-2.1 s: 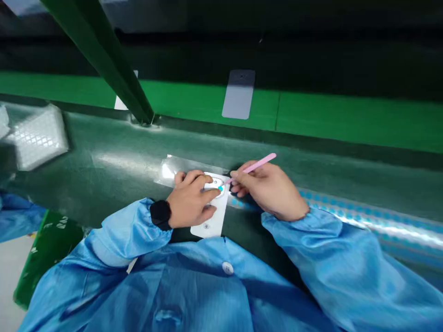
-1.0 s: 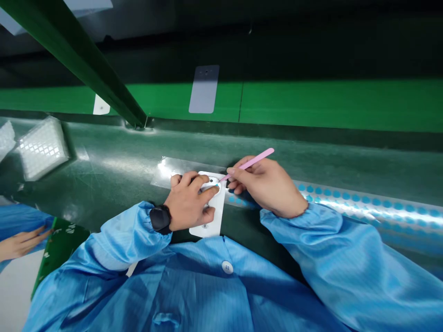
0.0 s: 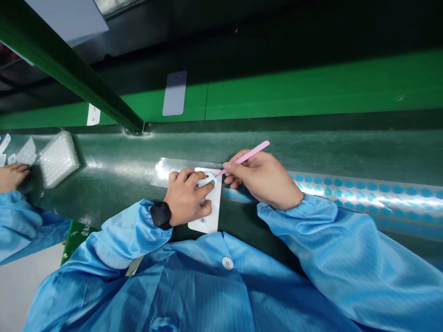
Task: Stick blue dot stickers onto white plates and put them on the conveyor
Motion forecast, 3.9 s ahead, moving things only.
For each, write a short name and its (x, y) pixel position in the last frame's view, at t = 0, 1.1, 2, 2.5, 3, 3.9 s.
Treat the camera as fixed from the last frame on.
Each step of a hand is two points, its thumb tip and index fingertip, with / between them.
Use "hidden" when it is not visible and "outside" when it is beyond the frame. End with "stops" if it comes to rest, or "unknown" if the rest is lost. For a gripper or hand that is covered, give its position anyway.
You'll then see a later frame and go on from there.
pink tweezers: (244, 158) (244, 157) (252, 156) (257, 151) (260, 150) (248, 148)
white plate: (207, 202) (207, 201) (200, 134) (177, 99) stops
white plate: (174, 93) (174, 93) (174, 93) hidden hidden (204, 207)
left hand: (208, 199)/(213, 185) (206, 201)/(214, 186) (195, 114)/(202, 97) unknown
right hand: (220, 164)/(225, 169) (216, 164)/(225, 170) (239, 156)/(241, 163) (247, 150)/(244, 161) (248, 152)/(244, 162) (220, 156)/(233, 159)

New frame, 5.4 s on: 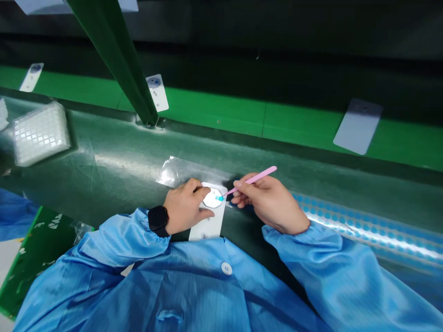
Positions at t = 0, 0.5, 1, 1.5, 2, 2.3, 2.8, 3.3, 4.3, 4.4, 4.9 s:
white plate: (209, 214) (212, 214) (211, 214) (211, 214) (210, 214) (208, 214) (204, 214) (197, 214) (192, 212) stops
blue dot sticker: (219, 198) (222, 199) (220, 200) (220, 200) (218, 200) (216, 199) (211, 199) (207, 198) (198, 196) stops
left hand: (210, 213)/(208, 192) (210, 213)/(210, 194) (211, 214)/(211, 194) (211, 214)/(210, 195) (212, 214)/(212, 202) (211, 213)/(215, 203) (209, 212)/(215, 201) (209, 212)/(214, 199) (207, 209)/(211, 198) stops

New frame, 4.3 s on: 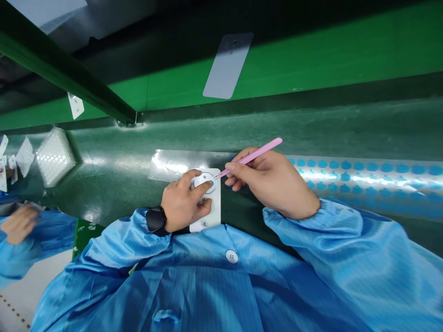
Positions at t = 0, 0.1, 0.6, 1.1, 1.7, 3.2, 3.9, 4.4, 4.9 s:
pink tweezers: (249, 158) (249, 157) (248, 158) (257, 155) (262, 155) (255, 150) (255, 161) (252, 160) (238, 153)
white plate: (207, 200) (207, 200) (208, 199) (203, 185) (226, 83) stops
white plate: (228, 66) (228, 66) (228, 66) (228, 66) (182, 77) (207, 196) (211, 197) stops
blue dot sticker: (212, 183) (212, 182) (211, 182) (205, 168) (233, 66) stops
blue dot sticker: hidden hidden hidden hidden hidden hidden (230, 182) (225, 187) (211, 184)
left hand: (206, 198)/(208, 185) (206, 198)/(208, 186) (209, 205)/(207, 186) (200, 181)/(202, 166) (195, 72)/(182, 63) (201, 197)/(200, 187) (209, 204)/(208, 189) (210, 204)/(208, 189) (210, 207)/(210, 193)
right hand: (217, 163)/(228, 171) (218, 163)/(228, 171) (219, 164)/(227, 169) (240, 157)/(241, 165) (246, 157)/(244, 164) (227, 162)/(243, 163) (225, 171)/(242, 173) (226, 167)/(243, 173) (210, 163)/(227, 167)

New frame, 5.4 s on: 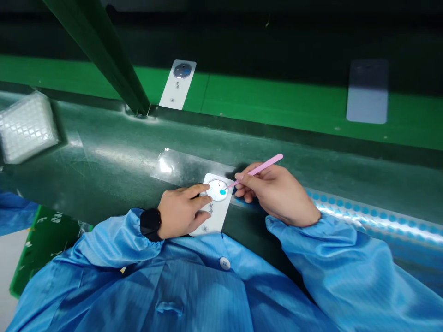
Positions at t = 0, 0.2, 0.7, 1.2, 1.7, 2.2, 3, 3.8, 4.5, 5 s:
pink tweezers: (255, 172) (256, 171) (255, 171) (254, 171) (253, 172) (252, 173) (263, 170) (262, 170) (262, 170) (267, 169)
left hand: (208, 213)/(210, 200) (208, 212)/(210, 200) (208, 212)/(210, 199) (213, 210)/(214, 197) (217, 210)/(220, 194) (217, 210)/(220, 194) (214, 209)/(219, 191) (215, 205)/(219, 192) (215, 202)/(217, 192) (215, 210)/(216, 189)
right hand: (229, 174)/(237, 182) (228, 175)/(236, 182) (228, 174)/(236, 182) (228, 175)/(235, 183) (229, 177)/(234, 183) (229, 177)/(234, 183) (236, 170)/(241, 178) (235, 170)/(241, 178) (236, 171)/(240, 178) (244, 171)/(245, 176)

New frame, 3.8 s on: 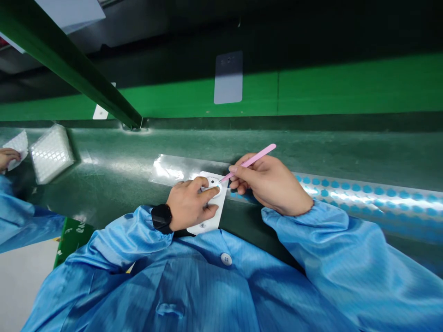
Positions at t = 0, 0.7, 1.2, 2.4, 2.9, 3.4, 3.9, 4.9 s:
pink tweezers: (248, 163) (248, 164) (249, 162) (267, 163) (267, 163) (255, 168) (254, 165) (240, 168)
white plate: (209, 204) (208, 204) (207, 204) (214, 74) stops
white plate: (228, 77) (228, 77) (228, 77) (184, 72) (194, 201) (200, 205) (204, 204) (208, 204)
blue dot sticker: hidden hidden hidden hidden hidden hidden (228, 183) (217, 192)
left hand: (213, 204)/(216, 190) (213, 201)/(215, 190) (215, 209)/(213, 187) (177, 74)/(181, 58) (188, 188)/(186, 184) (192, 198)/(190, 195) (200, 205)/(200, 189) (210, 212)/(213, 207)
right hand: (221, 167)/(231, 174) (222, 168)/(230, 174) (226, 166)/(234, 172) (260, 160)/(258, 169) (258, 164)/(260, 172) (228, 174)/(240, 176) (227, 171)/(240, 176) (216, 174)/(230, 181)

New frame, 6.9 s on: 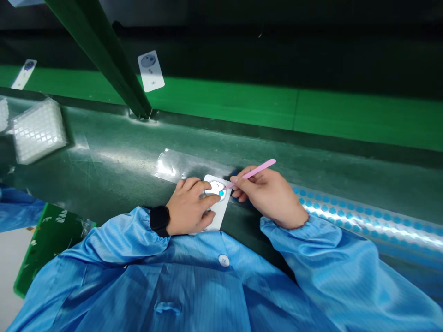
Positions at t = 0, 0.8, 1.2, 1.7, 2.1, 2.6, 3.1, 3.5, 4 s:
pink tweezers: (251, 173) (250, 174) (254, 174) (261, 174) stops
left hand: (212, 212)/(219, 198) (213, 211)/(221, 196) (214, 212)/(221, 195) (213, 211)/(221, 193) (211, 211)/(220, 192) (211, 211)/(221, 194) (211, 208)/(220, 193) (211, 207)/(219, 196) (214, 213)/(218, 188)
right hand: (226, 177)/(233, 185) (229, 178)/(232, 184) (229, 176)/(236, 183) (236, 174)/(240, 180) (236, 174)/(240, 180) (236, 174)/(239, 180) (237, 174)/(240, 180) (237, 173)/(239, 180) (240, 174)/(240, 179)

